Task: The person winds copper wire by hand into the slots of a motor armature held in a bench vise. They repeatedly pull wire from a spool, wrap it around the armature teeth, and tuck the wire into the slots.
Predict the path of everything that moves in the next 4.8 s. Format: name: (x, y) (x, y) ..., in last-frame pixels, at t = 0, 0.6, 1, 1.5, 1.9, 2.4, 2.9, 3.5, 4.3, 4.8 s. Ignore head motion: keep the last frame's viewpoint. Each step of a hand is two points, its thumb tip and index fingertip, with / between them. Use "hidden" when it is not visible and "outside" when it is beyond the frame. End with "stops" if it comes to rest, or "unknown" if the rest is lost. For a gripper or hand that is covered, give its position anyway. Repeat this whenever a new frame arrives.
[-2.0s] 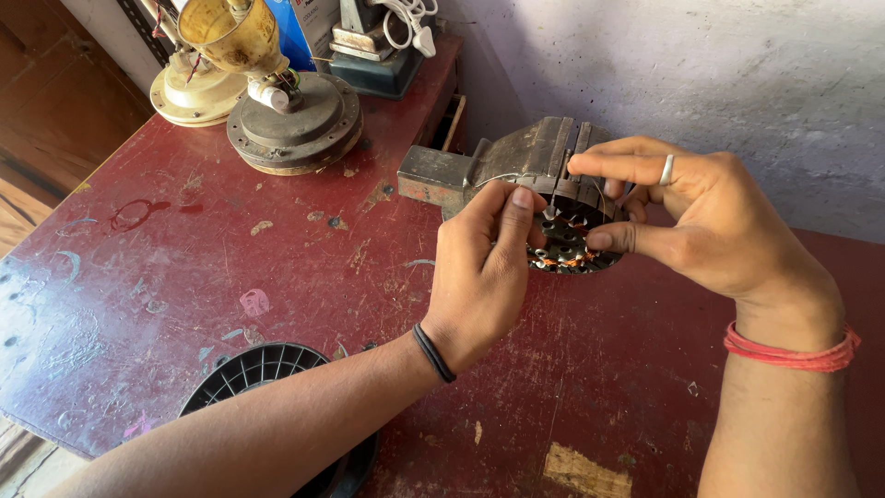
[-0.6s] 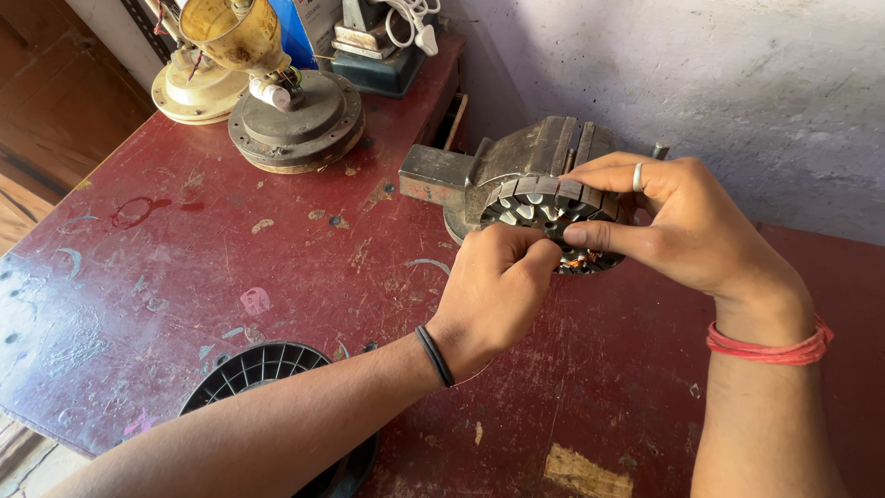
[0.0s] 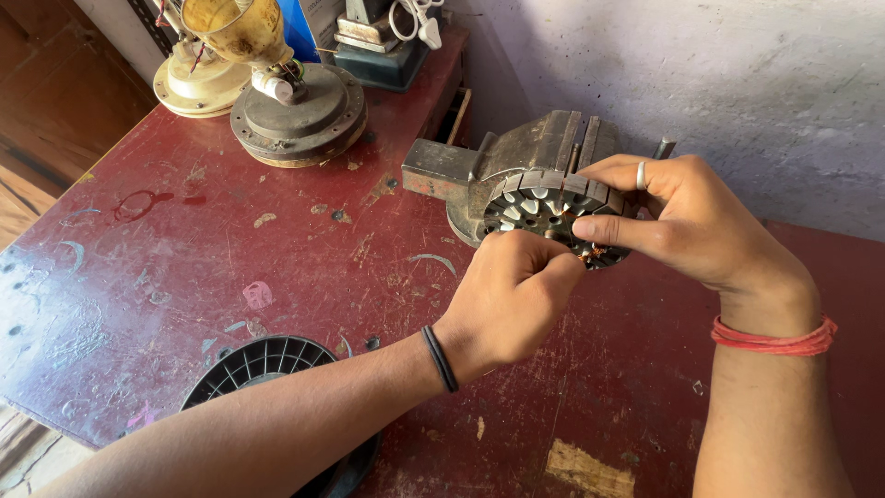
strand of copper wire: (582, 255) (585, 258) (586, 261) (582, 254) (584, 256) (581, 257) (580, 258) (577, 265) (569, 284) (558, 307)
left hand: (566, 262)/(544, 306) (588, 299)/(553, 334) (594, 315)/(555, 346) (598, 323)/(556, 346) (594, 328)/(549, 351) (595, 332)/(547, 354) (594, 332)/(544, 353) (590, 347)/(561, 362) (561, 407)/(536, 421) (541, 449)/(493, 426)
right hand: (581, 231)/(568, 202) (579, 234)/(574, 202) (582, 232)/(573, 196) (585, 225)/(577, 193) (583, 226)/(583, 193) (586, 227)/(588, 199) (581, 222)/(585, 197) (579, 224)/(582, 192) (581, 225)/(583, 192) (650, 260)/(660, 224)

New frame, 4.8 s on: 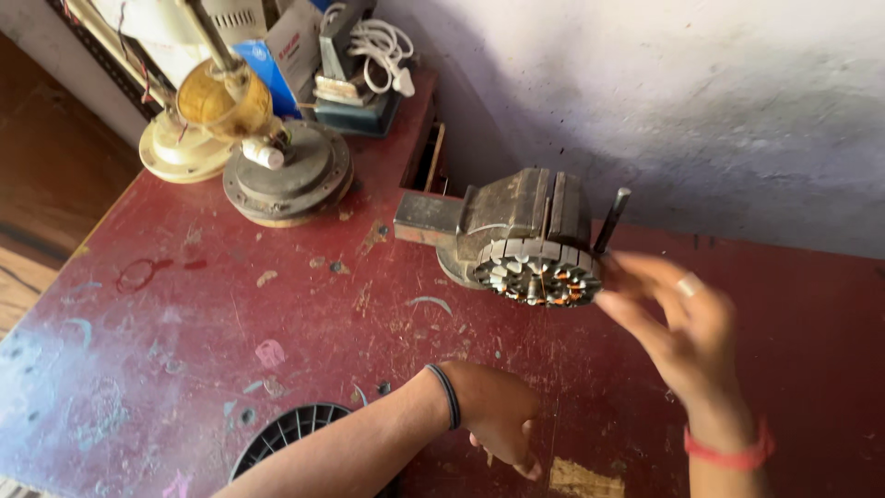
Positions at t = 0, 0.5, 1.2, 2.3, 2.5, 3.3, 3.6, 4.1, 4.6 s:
black spool of copper wire: (304, 445) (304, 445) (304, 445) (407, 390) (429, 405) outside outside (382, 497) outside
left hand: (533, 473)/(493, 454) (522, 461)/(491, 429) (430, 456)/(447, 352) (309, 425)/(338, 346) (307, 434)/(373, 368) outside outside outside/(325, 400) outside/(165, 348)
right hand: (611, 309)/(619, 276) (675, 358)/(672, 370) (664, 387)/(663, 400) outside/(595, 453) outside/(633, 400) outside outside outside (883, 493)/outside

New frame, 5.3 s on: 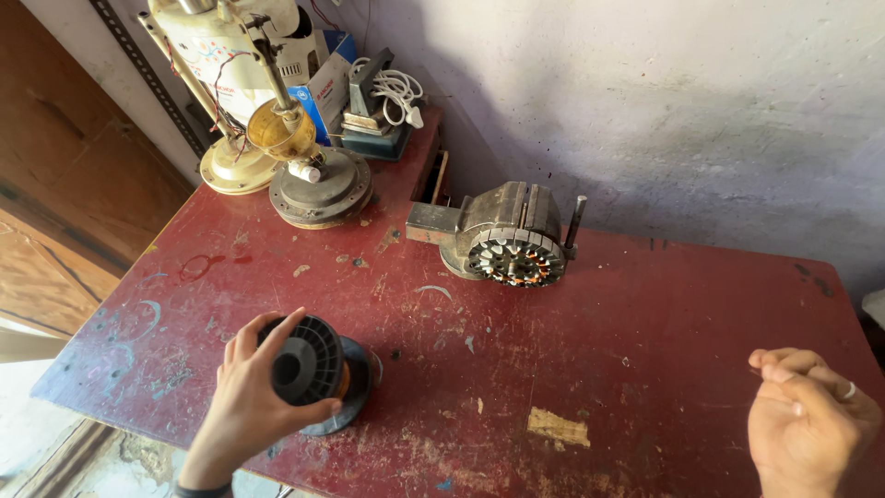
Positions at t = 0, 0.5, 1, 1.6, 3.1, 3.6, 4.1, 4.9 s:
black spool of copper wire: (318, 373) (351, 392) stops
strand of copper wire: hidden (640, 377) (544, 388) (530, 288) (506, 236) (505, 235) stops
left hand: (339, 408)/(299, 309) (439, 389)/(397, 309) (527, 259)/(534, 291) (562, 326)/(547, 346) (516, 238)/(504, 232) (516, 235)/(502, 231) stops
right hand: (784, 383)/(791, 418) (721, 472)/(777, 482) unknown

